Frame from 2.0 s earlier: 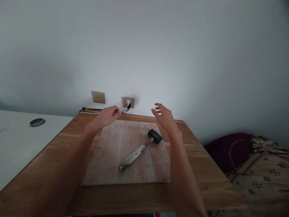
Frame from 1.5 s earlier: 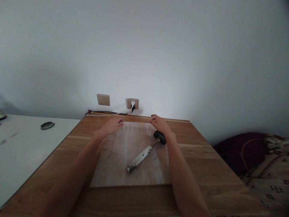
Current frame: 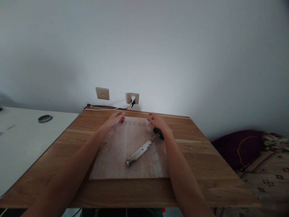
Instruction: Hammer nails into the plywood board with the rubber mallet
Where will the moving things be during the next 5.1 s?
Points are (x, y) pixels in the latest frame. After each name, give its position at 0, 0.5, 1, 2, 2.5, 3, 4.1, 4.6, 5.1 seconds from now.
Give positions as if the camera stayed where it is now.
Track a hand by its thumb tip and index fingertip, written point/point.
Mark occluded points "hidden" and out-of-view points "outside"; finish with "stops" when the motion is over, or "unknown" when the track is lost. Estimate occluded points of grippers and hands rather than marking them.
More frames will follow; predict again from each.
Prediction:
bunch of small metal nails: (136, 123) (136, 123) (136, 123) (126, 120) (120, 118) (123, 118) (123, 120) (129, 122) (126, 121)
left hand: (125, 113)/(124, 116) (125, 113)/(123, 116) (126, 117)/(126, 117) (127, 111)/(125, 113) (122, 112)/(119, 114) (124, 111)/(121, 110) (124, 116)/(124, 113) (128, 116)/(132, 113) (126, 116)/(128, 114)
right hand: (147, 118)/(148, 115) (147, 120)/(147, 115) (147, 123)/(146, 116) (151, 121)/(147, 117) (149, 120)/(145, 115) (147, 120)/(144, 115) (144, 123)/(143, 123) (138, 111)/(138, 111) (140, 122)/(139, 123)

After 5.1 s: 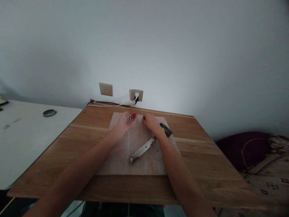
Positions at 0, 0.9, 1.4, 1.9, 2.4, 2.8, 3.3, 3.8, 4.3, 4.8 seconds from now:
bunch of small metal nails: (130, 118) (126, 117) (127, 116) (127, 116) (124, 115) (124, 114) (129, 119) (132, 125) (135, 131) (135, 131)
right hand: (144, 119)/(142, 120) (138, 120)/(137, 121) (134, 112)/(133, 107) (134, 120)/(131, 121) (136, 120)/(131, 121) (134, 120)/(131, 121) (135, 109)/(134, 105) (146, 104)/(145, 101) (161, 96)/(160, 92) (173, 153)/(171, 144)

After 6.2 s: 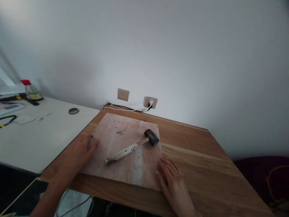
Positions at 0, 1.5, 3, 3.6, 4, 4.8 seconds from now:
black rubber mallet with white-wrapped handle: (135, 146) (99, 133) (122, 135) (122, 136) (122, 137) (129, 135)
plywood board: (126, 146) (154, 154) stops
right hand: (158, 173)/(156, 164) (159, 137)/(157, 138) (147, 133)/(147, 133) (145, 135)/(143, 135) (145, 129)/(141, 130) (152, 133)/(151, 130)

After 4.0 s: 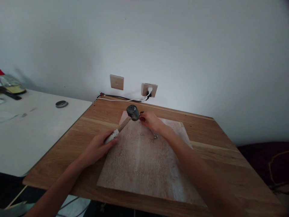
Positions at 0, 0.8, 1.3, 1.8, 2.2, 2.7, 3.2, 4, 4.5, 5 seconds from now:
black rubber mallet with white-wrapped handle: (117, 131) (126, 129) (122, 124) (125, 129) (129, 127) (131, 128) (126, 125) (123, 127) (126, 128) (133, 128)
left hand: (118, 140)/(118, 137) (127, 135)/(124, 137) (125, 132)/(120, 136) (128, 136)/(124, 139) (131, 135)/(128, 137) (133, 135)/(129, 136) (128, 133)/(123, 135) (125, 135)/(122, 137) (128, 135)/(125, 136) (135, 135)/(132, 137)
right hand: (143, 121)/(138, 122) (151, 125)/(150, 122) (148, 125)/(144, 124) (146, 123)/(144, 123) (145, 124)/(146, 122) (153, 134)/(154, 135) (153, 123)/(151, 123) (153, 121)/(150, 121) (151, 124)/(148, 123) (148, 124)/(148, 123)

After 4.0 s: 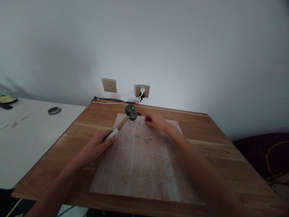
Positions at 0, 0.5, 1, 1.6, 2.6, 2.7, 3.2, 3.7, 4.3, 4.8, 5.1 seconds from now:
black rubber mallet with white-wrapped handle: (116, 130) (119, 131) (126, 130) (130, 131) (129, 130) (130, 130) (136, 131) (136, 129) (135, 130) (143, 130) (142, 130)
left hand: (118, 138)/(116, 140) (121, 138)/(119, 139) (128, 138)/(126, 139) (132, 138)/(126, 142) (131, 137)/(125, 142) (132, 138)/(126, 142) (137, 138)/(131, 142) (136, 138)/(131, 142) (136, 137)/(129, 142) (142, 137)/(137, 139) (142, 138)/(136, 140)
right hand: (147, 122)/(145, 122) (146, 125)/(143, 124) (143, 125)/(143, 124) (154, 138)/(149, 138) (151, 124)/(149, 126) (150, 124)/(148, 126) (157, 127)/(156, 125) (157, 132)/(155, 132) (156, 125)/(154, 128) (163, 129)/(162, 124) (154, 137)/(154, 138)

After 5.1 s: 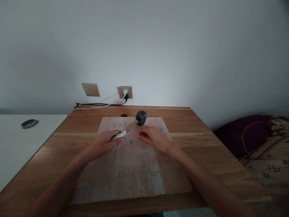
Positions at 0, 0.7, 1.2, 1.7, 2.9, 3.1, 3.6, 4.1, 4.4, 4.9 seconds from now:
black rubber mallet with white-wrapped handle: (125, 131) (122, 130) (122, 131) (134, 131) (120, 126) (124, 127) (133, 130) (140, 130) (139, 132) (136, 154)
left hand: (124, 139)/(120, 143) (122, 137)/(117, 142) (123, 139)/(118, 143) (134, 138)/(130, 142) (122, 132)/(116, 138) (125, 134)/(120, 139) (133, 137)/(128, 142) (141, 137)/(135, 141) (141, 139)/(137, 142) (129, 162)/(134, 152)
right hand: (139, 136)/(140, 137) (150, 124)/(148, 126) (146, 124)/(147, 127) (156, 127)/(155, 122) (146, 130)/(142, 129) (158, 123)/(154, 122) (156, 126)/(153, 126) (156, 127)/(156, 126) (161, 128)/(160, 124) (175, 141)/(171, 136)

